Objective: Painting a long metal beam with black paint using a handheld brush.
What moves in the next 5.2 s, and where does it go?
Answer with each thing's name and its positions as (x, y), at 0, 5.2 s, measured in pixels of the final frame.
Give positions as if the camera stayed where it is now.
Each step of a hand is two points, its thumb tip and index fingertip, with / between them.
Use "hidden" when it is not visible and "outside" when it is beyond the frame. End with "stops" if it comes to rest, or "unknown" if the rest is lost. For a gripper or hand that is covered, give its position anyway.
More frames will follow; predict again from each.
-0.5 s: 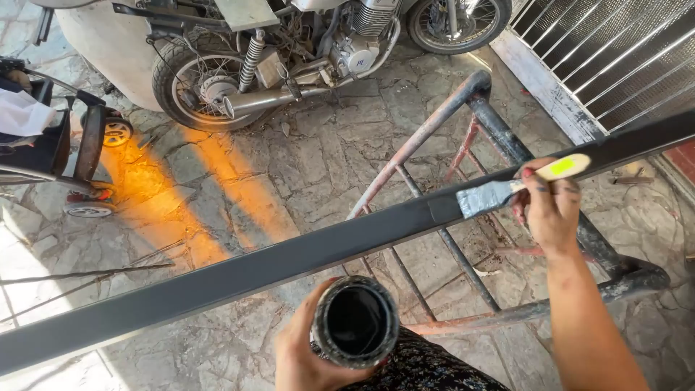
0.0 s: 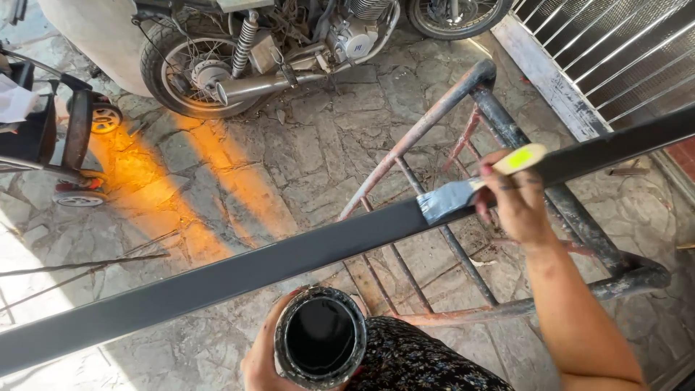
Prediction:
paintbrush with wooden handle and neon sticker: (478, 184) (518, 191)
right hand: (486, 170)/(479, 175) (540, 181)/(530, 179)

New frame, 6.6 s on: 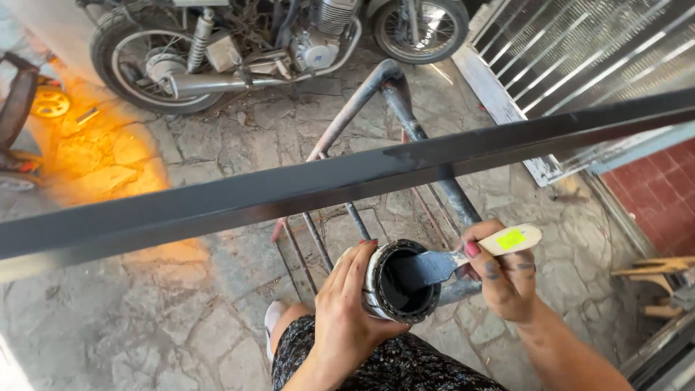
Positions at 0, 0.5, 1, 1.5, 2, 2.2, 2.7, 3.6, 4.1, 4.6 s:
paintbrush with wooden handle and neon sticker: (463, 256) (484, 169) (452, 138) (474, 128) (425, 134) (458, 129) (387, 134) (413, 145) (497, 155) (497, 167)
open can of black paint: (400, 281) (360, 261) (281, 267) (265, 265) (269, 276) (266, 279) (277, 273) (280, 274) (284, 274) (278, 276)
left hand: (407, 325)/(371, 245) (376, 301)/(335, 221) (301, 282)/(260, 230) (291, 279)/(247, 228) (291, 302)/(248, 240) (289, 304)/(246, 243) (297, 305)/(252, 236) (298, 303)/(260, 236) (302, 301)/(267, 237) (300, 304)/(257, 238)
right hand: (471, 248)/(461, 252) (496, 156)/(488, 158) (467, 123)/(462, 125) (477, 115)/(473, 116) (434, 122)/(432, 121) (454, 114)/(449, 116) (400, 118)/(396, 120) (416, 133)/(415, 136) (492, 150)/(492, 153) (495, 162)/(493, 160)

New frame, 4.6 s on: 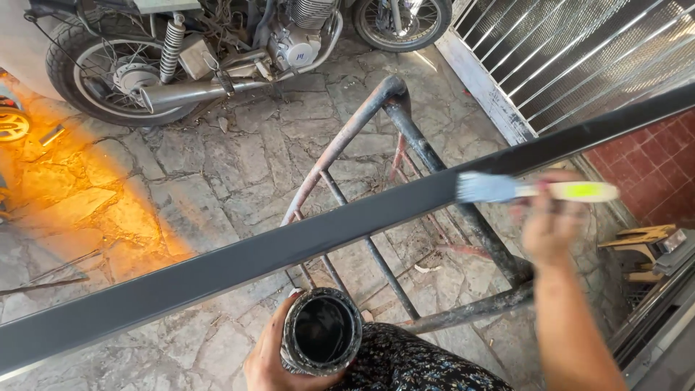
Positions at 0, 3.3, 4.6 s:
paintbrush with wooden handle and neon sticker: (532, 190) (569, 105) (308, 222)
open can of black paint: (321, 331) (398, 362) (251, 378)
left hand: (350, 360)/(293, 292) (433, 383)/(369, 336) (287, 377)/(220, 334)
right hand: (531, 185)/(528, 182) (580, 93)/(577, 95) (316, 220)/(311, 216)

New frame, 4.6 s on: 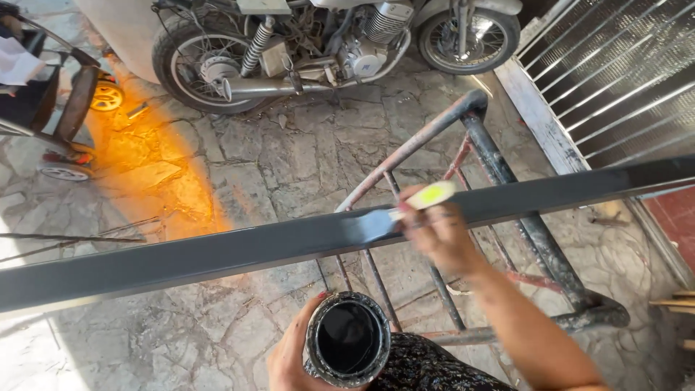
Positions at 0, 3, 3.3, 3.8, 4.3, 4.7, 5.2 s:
paintbrush with wooden handle and neon sticker: (400, 213) (603, 181) (652, 183) (686, 185) (684, 193) (516, 214) (515, 229)
open can of black paint: (347, 339) hidden hidden hidden hidden (434, 341) (404, 332)
right hand: (410, 211)/(401, 208) (617, 179)/(589, 170) (657, 178)/(645, 175) (694, 183)/(684, 177) outside/(691, 184) (527, 219)/(506, 213) (519, 233)/(513, 224)

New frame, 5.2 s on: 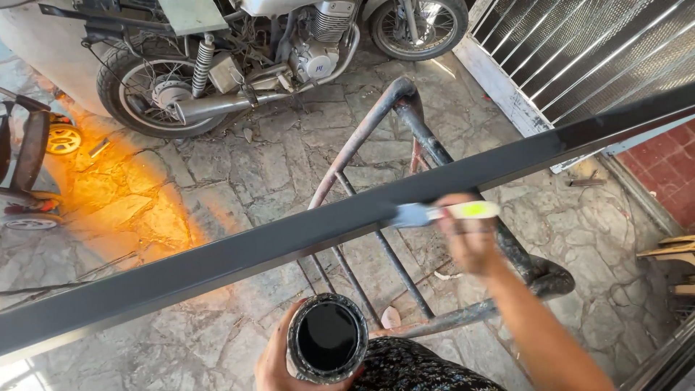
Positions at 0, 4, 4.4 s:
paintbrush with wooden handle and neon sticker: (440, 213) (604, 114) outside
open can of black paint: (328, 338) (532, 307) (565, 317)
left hand: (366, 356)/(302, 298) (576, 328)/(501, 274) (575, 339)/(542, 295)
right hand: (444, 217)/(437, 208) (611, 105)/(599, 105) outside

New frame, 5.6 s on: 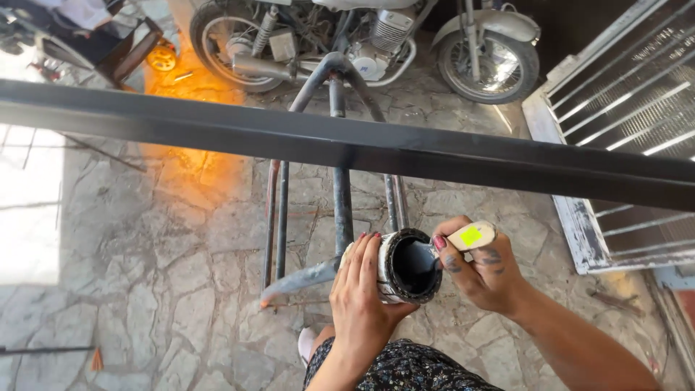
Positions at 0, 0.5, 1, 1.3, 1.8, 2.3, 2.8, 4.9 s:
paintbrush with wooden handle and neon sticker: (443, 248) (470, 231) (476, 187) (491, 139) (483, 136) (495, 131) (494, 107) (424, 131)
open can of black paint: (404, 266) (419, 254) (388, 210) (364, 220) (352, 213) (328, 200) (312, 202) hidden
left hand: (416, 302)/(375, 238) (430, 286)/(389, 226) (404, 238)/(364, 181) (382, 245)/(345, 190) (375, 237)/(337, 185) (339, 204)/(309, 171) (333, 213)/(295, 176) unknown
right hand: (444, 251)/(436, 250) (473, 223)/(463, 229) (487, 177)/(481, 178) (500, 132)/(493, 133) (494, 125)/(488, 130) (502, 119)/(496, 122) (494, 98)/(492, 99) (444, 114)/(441, 120)

